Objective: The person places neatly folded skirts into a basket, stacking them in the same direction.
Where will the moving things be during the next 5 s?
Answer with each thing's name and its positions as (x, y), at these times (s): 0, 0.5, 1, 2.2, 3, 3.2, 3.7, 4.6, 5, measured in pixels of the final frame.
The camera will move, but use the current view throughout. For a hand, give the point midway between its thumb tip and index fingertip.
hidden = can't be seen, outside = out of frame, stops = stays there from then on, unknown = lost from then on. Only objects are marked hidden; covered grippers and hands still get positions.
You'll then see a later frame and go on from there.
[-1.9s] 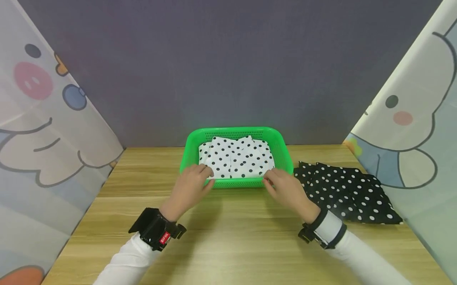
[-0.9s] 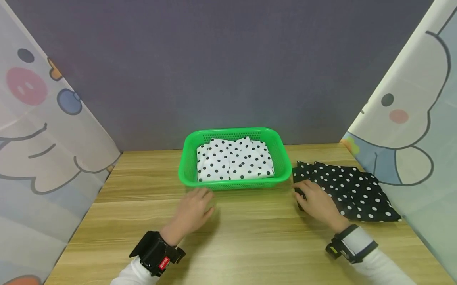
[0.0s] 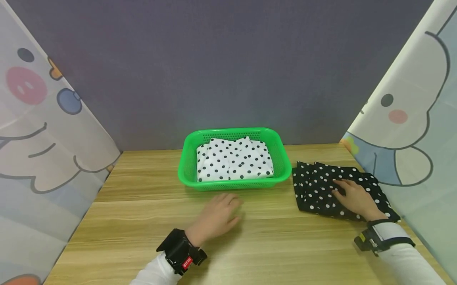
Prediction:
black polka-dot folded skirt: (341, 192) (340, 193) (337, 201) (320, 220) (287, 222) (282, 223) (265, 223) (251, 224) (242, 224)
left hand: (241, 213) (254, 214) (256, 217) (258, 218) (249, 227) (249, 232) (234, 235) (216, 236) (207, 237)
right hand: (339, 189) (337, 195) (335, 205) (318, 223) (287, 227) (283, 228) (267, 230) (274, 224) (270, 225)

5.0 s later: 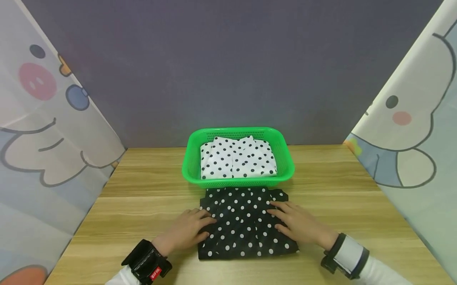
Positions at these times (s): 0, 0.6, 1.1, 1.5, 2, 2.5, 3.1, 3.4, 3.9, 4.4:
left hand: (211, 233) (205, 231) (202, 224) (201, 224) (206, 228) (207, 229) (207, 231) (206, 230) (204, 231) (205, 234)
right hand: (273, 223) (267, 223) (274, 214) (274, 215) (270, 218) (270, 220) (268, 222) (269, 221) (272, 222) (278, 223)

